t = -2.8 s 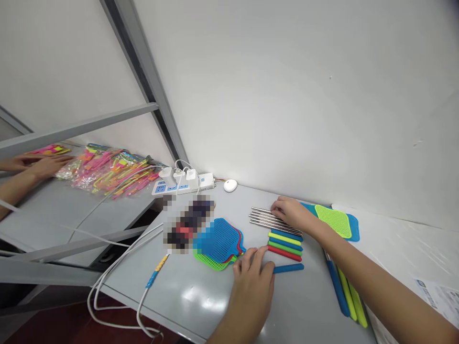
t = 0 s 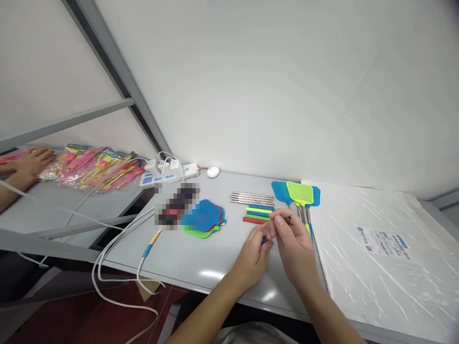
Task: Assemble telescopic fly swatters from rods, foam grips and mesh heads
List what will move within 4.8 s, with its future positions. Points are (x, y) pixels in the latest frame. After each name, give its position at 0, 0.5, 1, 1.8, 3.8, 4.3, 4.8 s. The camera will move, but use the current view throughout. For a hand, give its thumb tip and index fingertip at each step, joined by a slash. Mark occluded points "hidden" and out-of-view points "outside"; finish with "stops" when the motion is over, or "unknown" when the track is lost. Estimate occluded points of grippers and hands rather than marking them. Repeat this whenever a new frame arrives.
blue foam grip: (264, 240) hidden hidden hidden (274, 229) (263, 252) (270, 247)
telescopic metal rod: (280, 222) (281, 228) (268, 224) (264, 219) (268, 208) (246, 235) (284, 224)
blue mesh swatter head: (203, 215) (203, 215) (203, 215) (203, 215) (203, 214) (208, 219) (249, 224)
left hand: (271, 239)/(277, 232) (272, 239)/(277, 236) (268, 236)/(274, 232) (270, 240)/(275, 234) (221, 228)/(217, 220) (203, 236)/(202, 225) (229, 238)/(248, 237)
right hand: (275, 218)/(270, 222) (264, 212)/(264, 233) (252, 213)/(255, 228) (252, 211)/(253, 226) (265, 226)/(263, 219) (257, 253)/(254, 245) (278, 238)/(269, 239)

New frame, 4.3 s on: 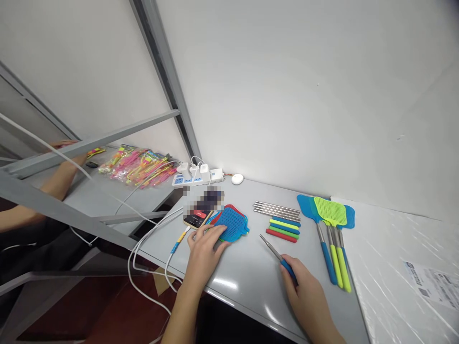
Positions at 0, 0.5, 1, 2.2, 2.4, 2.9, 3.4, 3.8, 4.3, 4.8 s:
blue foam grip: (288, 269) (299, 266) (311, 262) (303, 282) (304, 285) (315, 312) hidden hidden hidden hidden
telescopic metal rod: (271, 247) (316, 243) (308, 237) (282, 255) (283, 259) (291, 284) outside outside outside outside
blue mesh swatter head: (231, 225) (281, 238) (284, 228) (252, 220) (249, 224) (251, 258) (255, 330) (271, 342) outside outside
left hand: (227, 241)/(227, 230) (258, 249)/(278, 251) (288, 242)/(289, 232) (262, 228)/(263, 228) (262, 234)/(261, 230) (272, 268)/(275, 259) (281, 332)/(291, 321) (296, 343)/(305, 330) outside outside
right hand: (283, 269)/(279, 259) (310, 258)/(298, 257) (301, 253)/(298, 256) (293, 273)/(285, 261) (294, 275)/(287, 261) (306, 305)/(298, 284) outside outside outside outside

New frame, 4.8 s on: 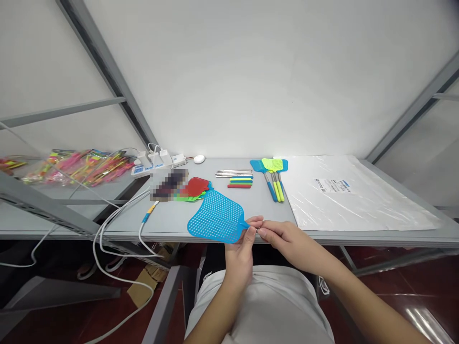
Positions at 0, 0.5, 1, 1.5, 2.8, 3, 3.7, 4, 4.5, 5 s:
blue foam grip: hidden hidden hidden (310, 239) (318, 226) (320, 223) (324, 213) (327, 209) (352, 209) (399, 224)
telescopic metal rod: (256, 228) (252, 226) (229, 223) (230, 223) (196, 219) (190, 219) (166, 222) (168, 227) (219, 217) (275, 223)
blue mesh swatter head: (217, 217) (202, 212) (138, 212) (148, 211) (3, 207) (7, 208) (22, 217) (28, 220) (38, 226) (118, 219)
left hand: (252, 229)/(257, 224) (243, 224)/(249, 222) (200, 218)/(208, 216) (216, 218)/(227, 218) (193, 215)/(205, 218) (184, 214)/(198, 215) (193, 216)/(211, 219) (203, 218)/(220, 218) (198, 212)/(215, 208) (228, 214)/(246, 211)
right hand: (261, 231)/(252, 241) (261, 232)/(262, 235) (267, 231)/(270, 235) (248, 229)/(252, 232) (268, 226)/(276, 229) (279, 226)/(286, 230) (290, 223)/(299, 226) (281, 221)/(279, 213) (299, 215)/(294, 212) (281, 224)/(278, 219)

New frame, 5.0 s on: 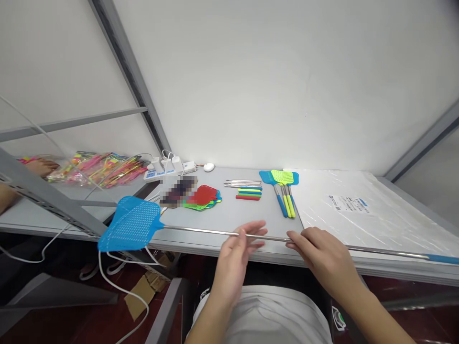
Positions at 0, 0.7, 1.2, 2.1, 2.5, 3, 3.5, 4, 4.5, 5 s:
blue foam grip: (443, 259) (420, 257) (403, 255) (354, 208) (305, 195) (292, 189) (283, 188) (277, 188) (282, 200) (283, 204)
telescopic metal rod: (288, 241) (309, 240) (328, 245) (282, 216) (269, 199) (254, 183) (266, 180) (270, 169) (277, 187) (277, 186)
blue mesh swatter head: (131, 225) (163, 221) (218, 231) (191, 213) (209, 180) (205, 165) (247, 161) (263, 149) (273, 167) (276, 169)
left hand: (239, 227)/(257, 225) (171, 218)/(181, 210) (229, 227)/(241, 221) (200, 207)/(211, 203) (223, 177)/(236, 176) (220, 163)/(229, 163) (256, 159)/(264, 165) (267, 150)/(274, 162) (282, 192)/(278, 182) (290, 216)/(287, 186)
right hand: (294, 242)/(291, 236) (312, 239)/(309, 235) (262, 237)/(260, 235) (291, 216)/(298, 218) (261, 197)/(265, 201) (287, 192)/(292, 200) (278, 183)/(280, 196) (271, 176)/(273, 187) (283, 187)/(290, 196) (283, 192)/(289, 200)

